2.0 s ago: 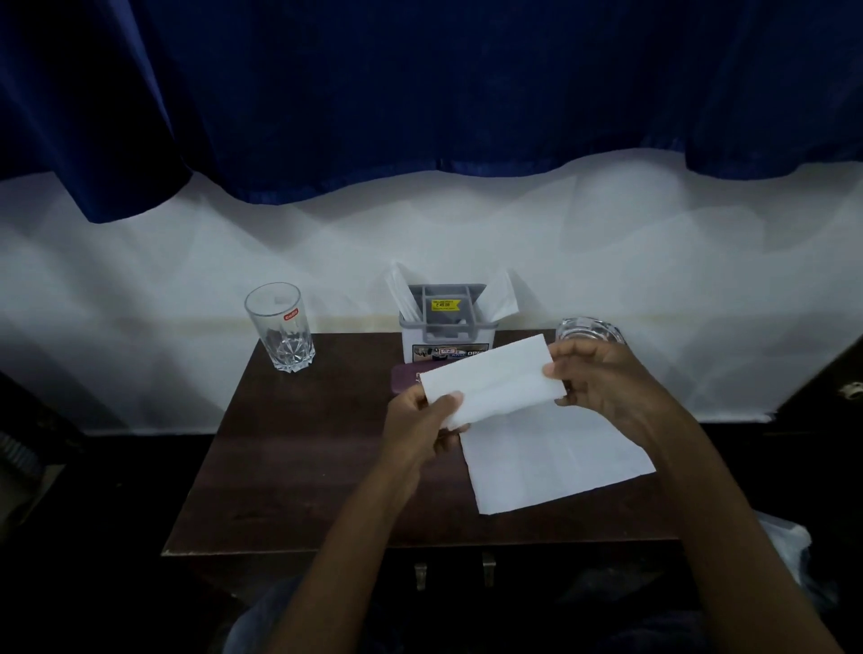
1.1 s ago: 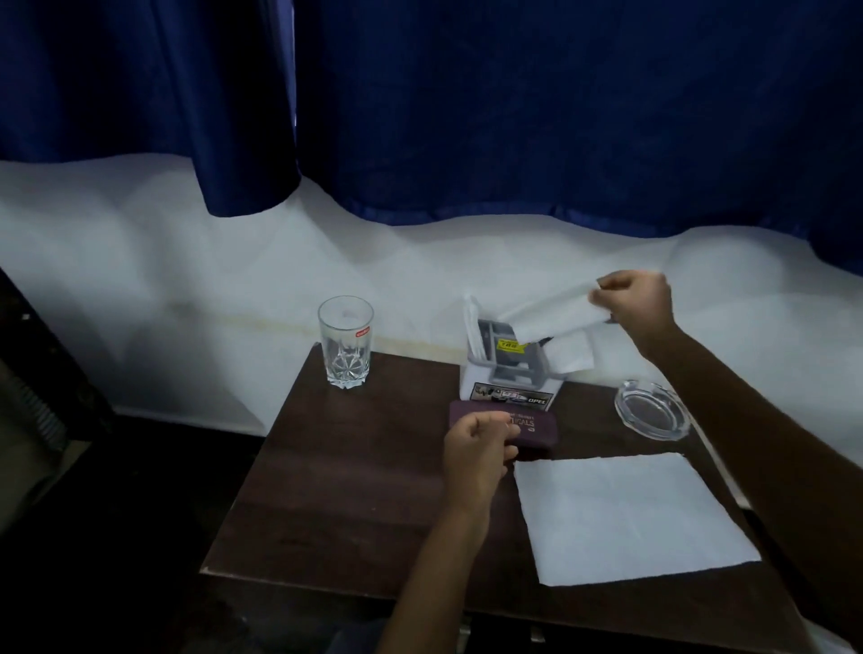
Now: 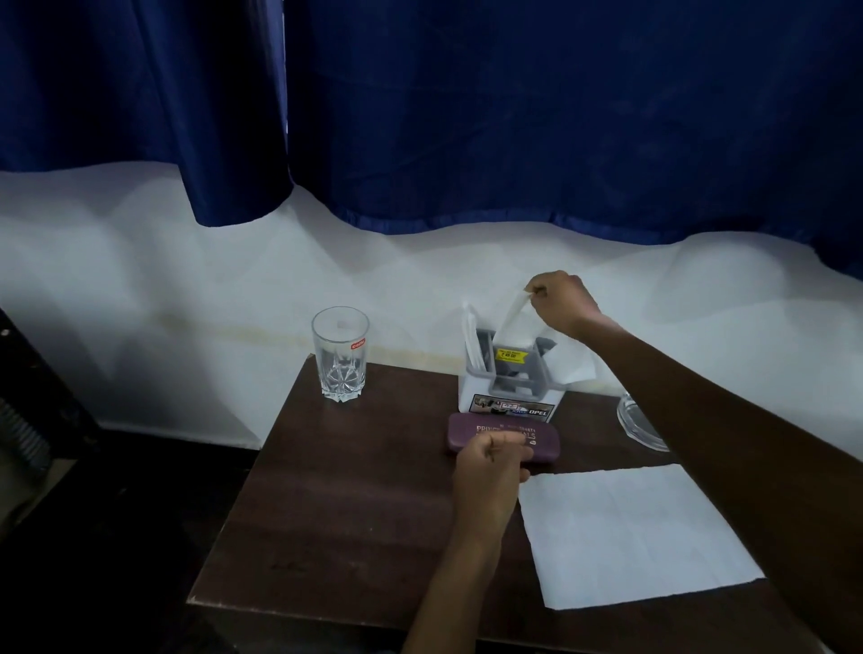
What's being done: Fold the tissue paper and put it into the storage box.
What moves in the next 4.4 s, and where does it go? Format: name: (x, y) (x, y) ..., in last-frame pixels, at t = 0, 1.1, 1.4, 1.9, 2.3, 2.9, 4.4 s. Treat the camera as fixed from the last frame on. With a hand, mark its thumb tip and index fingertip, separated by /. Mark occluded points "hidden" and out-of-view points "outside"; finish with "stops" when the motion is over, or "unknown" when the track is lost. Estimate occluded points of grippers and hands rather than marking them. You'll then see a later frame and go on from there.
white tissue sheet: (634, 534) (634, 534) (634, 534) (634, 534) (634, 534) (618, 523) (610, 510)
left hand: (518, 442)/(526, 432) (521, 441)/(531, 433) (522, 443)/(533, 436) (528, 453)/(535, 446) (521, 488)/(524, 479) (530, 476)/(539, 481) (534, 453)/(523, 416)
right hand: (545, 296)/(525, 293) (545, 317)/(528, 303) (549, 323)/(535, 313) (589, 435)/(583, 421) (630, 504)/(621, 506) (636, 470)/(622, 470) (622, 449)/(614, 441)

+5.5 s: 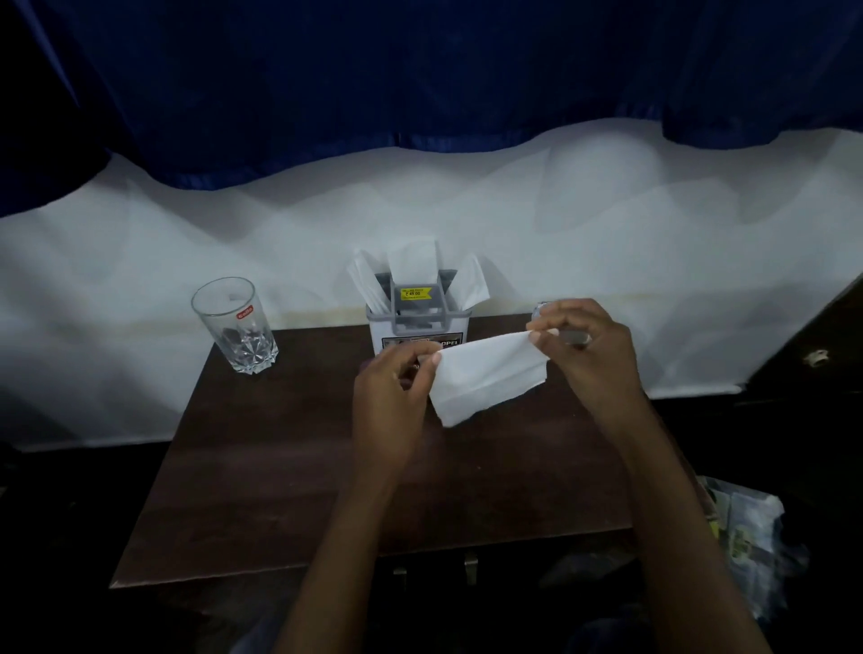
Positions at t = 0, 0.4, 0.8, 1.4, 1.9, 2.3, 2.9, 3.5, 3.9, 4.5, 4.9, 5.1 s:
white tissue sheet: (488, 376) (476, 427) (484, 463) (481, 462) (496, 435) (498, 428) (459, 386) (426, 269) (414, 281) (411, 286) stops
left hand: (431, 353)/(441, 345) (425, 447)/(432, 442) (423, 444)/(428, 449) (431, 451)/(429, 417) (478, 422)/(468, 427) (484, 420)/(488, 427) (424, 382)/(420, 369) (388, 369)/(386, 355) (397, 376)/(399, 361) (403, 377)/(407, 367) stops
right hand: (533, 334)/(528, 326) (541, 448)/(527, 436) (536, 446)/(526, 448) (518, 447)/(520, 448) (513, 398)/(500, 379) (513, 388)/(506, 346) (482, 386)/(482, 360) (450, 240)/(437, 217) (434, 252)/(411, 233) (423, 259)/(408, 244) (420, 268)/(409, 262) (421, 271)/(405, 248)

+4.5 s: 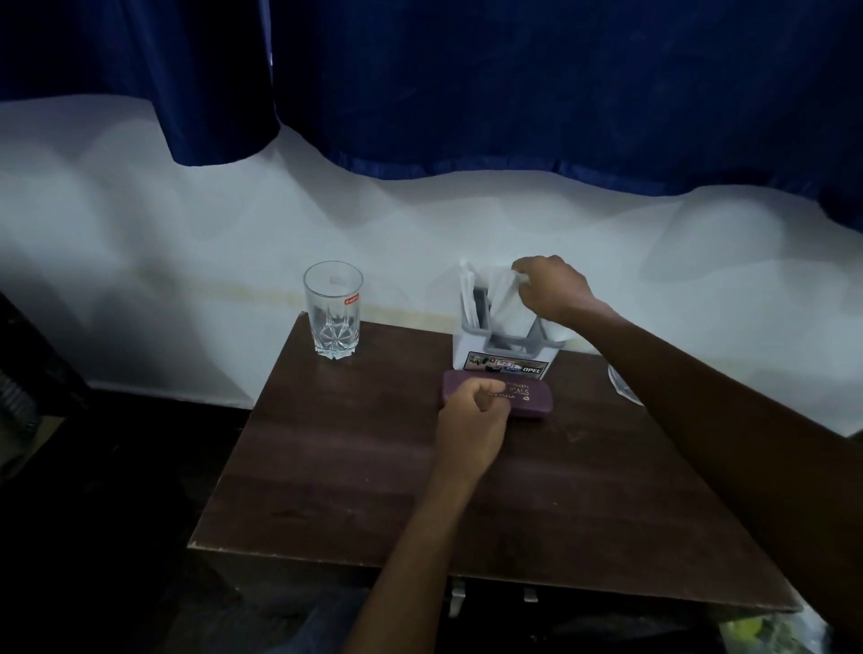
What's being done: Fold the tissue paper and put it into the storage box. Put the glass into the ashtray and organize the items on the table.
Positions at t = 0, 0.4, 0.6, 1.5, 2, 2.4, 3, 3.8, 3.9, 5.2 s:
drinking glass with red sticker: (333, 310) (333, 310) (333, 310) (333, 310) (334, 304) (355, 297) (607, 333) (690, 337) (681, 339) (650, 353)
left hand: (505, 397)/(507, 388) (509, 398)/(515, 390) (509, 399)/(512, 389) (413, 355)/(407, 329) (367, 313)/(306, 300) (382, 310)/(328, 281) (635, 358)/(589, 299) (604, 368)/(626, 375) (595, 371)/(616, 377) (463, 353)/(457, 337)
right hand: (531, 283)/(514, 265) (527, 292)/(511, 283) (525, 295)/(509, 268) (543, 387)/(546, 374) (527, 396)/(528, 389) (527, 398)/(526, 394) (585, 380)/(623, 324) (658, 349)/(715, 336) (655, 349)/(709, 337) (664, 390)/(656, 398)

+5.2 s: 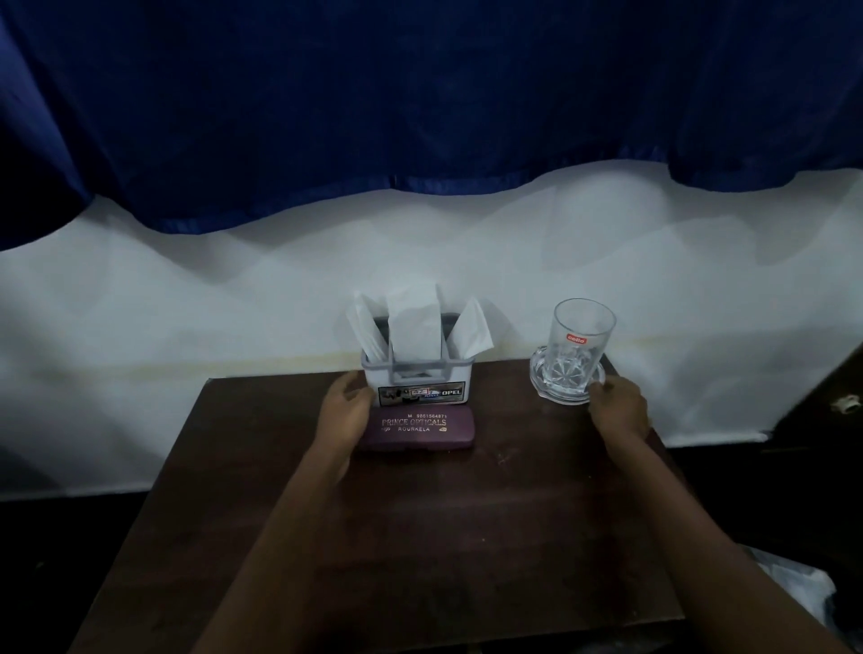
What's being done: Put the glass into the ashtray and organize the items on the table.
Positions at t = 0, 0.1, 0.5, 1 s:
drinking glass with red sticker: (576, 347) (565, 348) (527, 347) (515, 347)
clear glass ashtray: (564, 378) (554, 378) (520, 378) (508, 379)
left hand: (370, 390)/(367, 373) (371, 391)/(368, 374) (371, 391)/(368, 374) (371, 391)/(349, 372)
right hand: (596, 383)/(592, 392) (584, 383)/(579, 396) (550, 384)/(546, 396) (541, 379)/(543, 387)

